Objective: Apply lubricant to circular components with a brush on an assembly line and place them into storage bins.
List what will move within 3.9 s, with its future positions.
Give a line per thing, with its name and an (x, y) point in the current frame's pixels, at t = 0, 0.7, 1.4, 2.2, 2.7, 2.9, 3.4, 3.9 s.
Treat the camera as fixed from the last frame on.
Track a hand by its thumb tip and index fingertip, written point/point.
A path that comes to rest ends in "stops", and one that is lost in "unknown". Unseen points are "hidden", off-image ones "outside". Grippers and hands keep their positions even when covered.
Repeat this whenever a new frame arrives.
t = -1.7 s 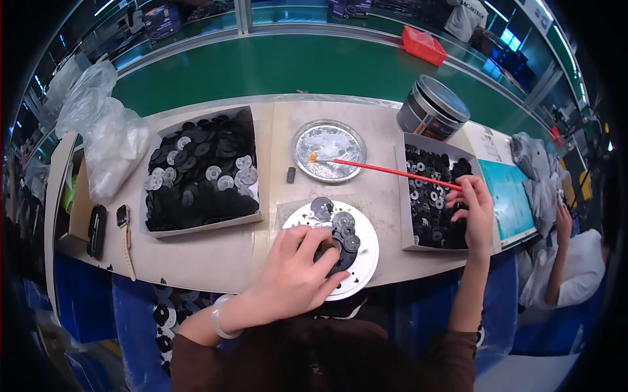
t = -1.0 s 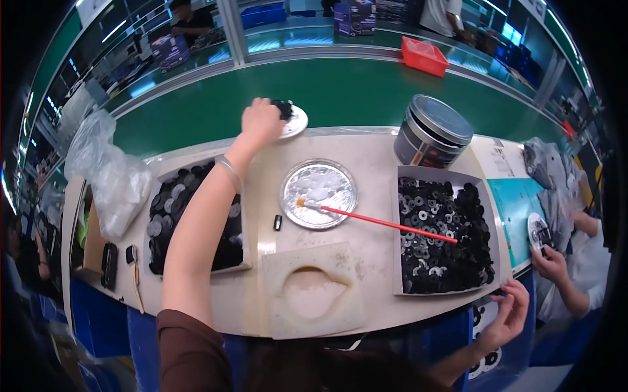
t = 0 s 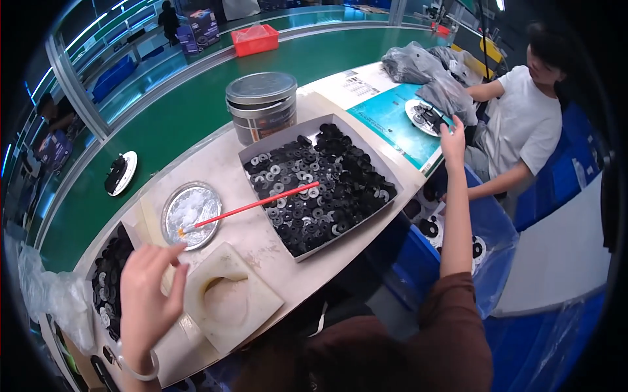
white round plate with black gear mechanism: (428, 117) (413, 118) (214, 279) (216, 307) (224, 308) (224, 309) (220, 307) (209, 308)
red-handled brush: (251, 206) (251, 206) (251, 206) (251, 206) (251, 206) (251, 206) (207, 177) (261, 168)
left hand: (178, 267)/(180, 248) (194, 303)/(189, 288) (223, 302)/(201, 289) (250, 312)/(227, 309) (253, 311)/(230, 299) (253, 312)/(227, 287) (250, 318)/(236, 292) (251, 319)/(236, 295)
right hand: (443, 124)/(453, 118) (437, 117)/(432, 122) (308, 227)/(294, 193) (252, 265)/(237, 249) (273, 229)/(256, 217) (315, 184)/(297, 160) (194, 182)/(192, 169) (207, 202)/(205, 197)

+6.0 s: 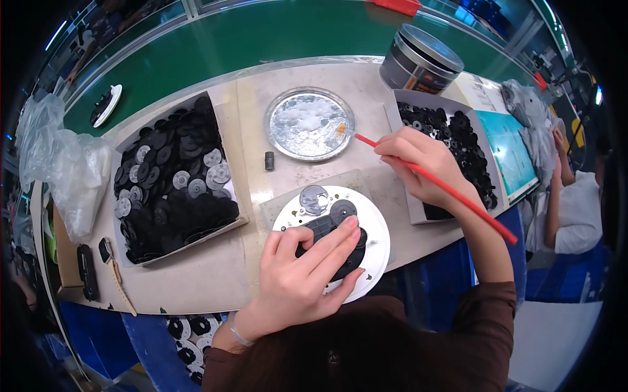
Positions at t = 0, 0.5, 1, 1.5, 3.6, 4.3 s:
red-handled brush: (430, 176) (446, 137) (466, 150) (441, 133) (474, 239) (467, 250)
left hand: (346, 267)/(355, 235) (346, 267)/(353, 236) (345, 270)/(348, 238) (346, 269)/(349, 240) (343, 272)/(346, 245) unknown
right hand: (394, 152)/(389, 147) (456, 127)/(449, 130) (414, 137)/(410, 131) (381, 127)/(379, 123) (451, 237)/(458, 234) (450, 247)/(455, 236)

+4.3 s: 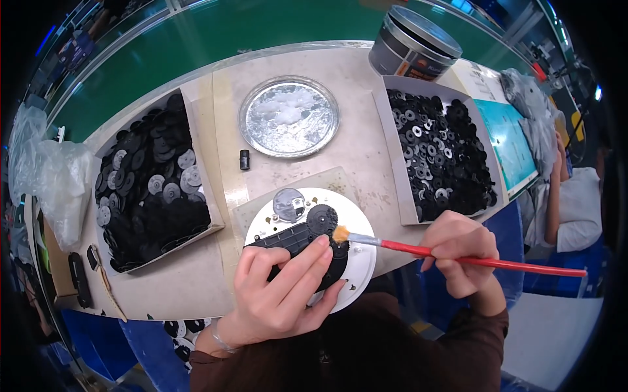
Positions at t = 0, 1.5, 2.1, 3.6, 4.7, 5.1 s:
white round plate with black gear mechanism: hidden (317, 231) (238, 35) (97, 101) stops
white round plate with black gear mechanism: hidden hidden hidden (232, 309) (166, 350) (303, 253)
red-handled brush: (461, 259) (376, 140) stops
right hand: (441, 258)/(448, 246) (477, 195)/(475, 179) (395, 298)/(389, 289) (331, 286)/(335, 275) (329, 307)/(331, 295) (386, 308)/(380, 298)

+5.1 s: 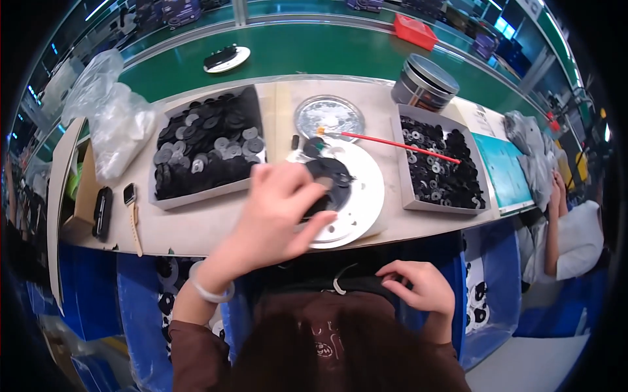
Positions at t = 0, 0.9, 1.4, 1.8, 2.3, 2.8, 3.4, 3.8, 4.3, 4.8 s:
white round plate with black gear mechanism: (334, 192) (336, 205) stops
large black plastic gear: hidden hidden hidden (319, 137) (344, 175) stops
left hand: (321, 217)/(314, 191) (360, 223)/(341, 211) (362, 224)/(345, 213) (356, 228)/(343, 208) (352, 225)/(346, 186) stops
right hand: (387, 284)/(383, 276) (367, 163)/(358, 152) (259, 147)/(259, 139) (319, 135)/(332, 141) (349, 171)/(361, 189) (350, 178)/(361, 192) (350, 175)/(359, 191) (349, 174)/(361, 186) (349, 175)/(360, 186) (448, 130)/(439, 141)

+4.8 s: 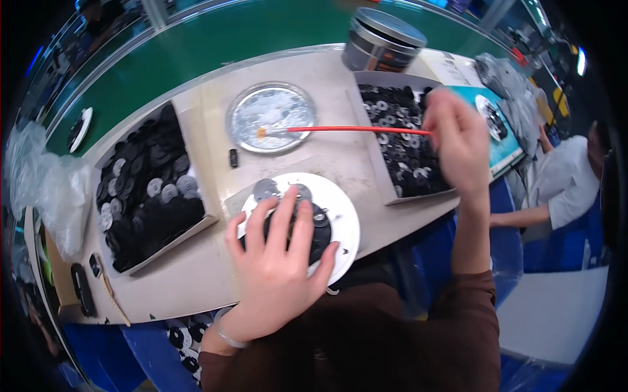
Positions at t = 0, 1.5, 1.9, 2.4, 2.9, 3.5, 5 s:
small black plastic gear: hidden (353, 192) (320, 201) (318, 210) (317, 213) stops
left hand: (321, 246)/(304, 208) (320, 244)/(304, 207) (321, 245)/(302, 209) (321, 245)/(304, 210) (317, 248)/(317, 215) (320, 247)/(317, 218) (323, 252)/(317, 221)
right hand: (429, 101)/(418, 116) (357, 195)/(337, 182) (319, 191)/(316, 194) (314, 205)/(315, 201) (412, 154)/(416, 153) (400, 188)/(400, 178) (313, 206)/(332, 211)

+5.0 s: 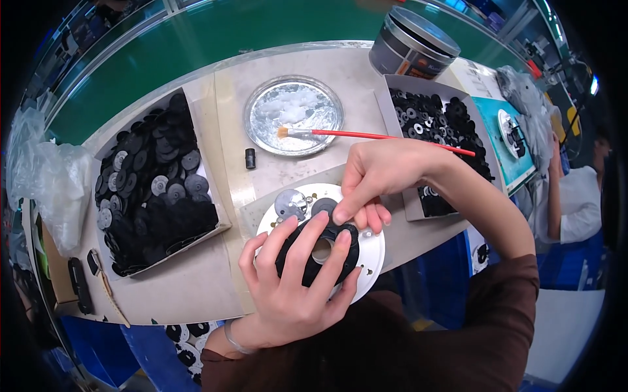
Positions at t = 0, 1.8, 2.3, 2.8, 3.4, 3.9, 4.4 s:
red-handled brush: (379, 136) (430, 100) (419, 118) (465, 214) (469, 256) (463, 225) (465, 238)
left hand: (344, 270)/(343, 238) (345, 274)/(347, 237) (342, 274)/(345, 237) (343, 274)/(337, 246) (336, 278)/(338, 247) (341, 276)/(334, 249) (341, 277)/(334, 251)
right hand: (338, 221)/(356, 225) (362, 107)/(353, 102) (429, 97)/(414, 109) (438, 214)/(437, 206) (431, 263)/(434, 248) (455, 227)/(445, 220) (451, 242)/(446, 228)

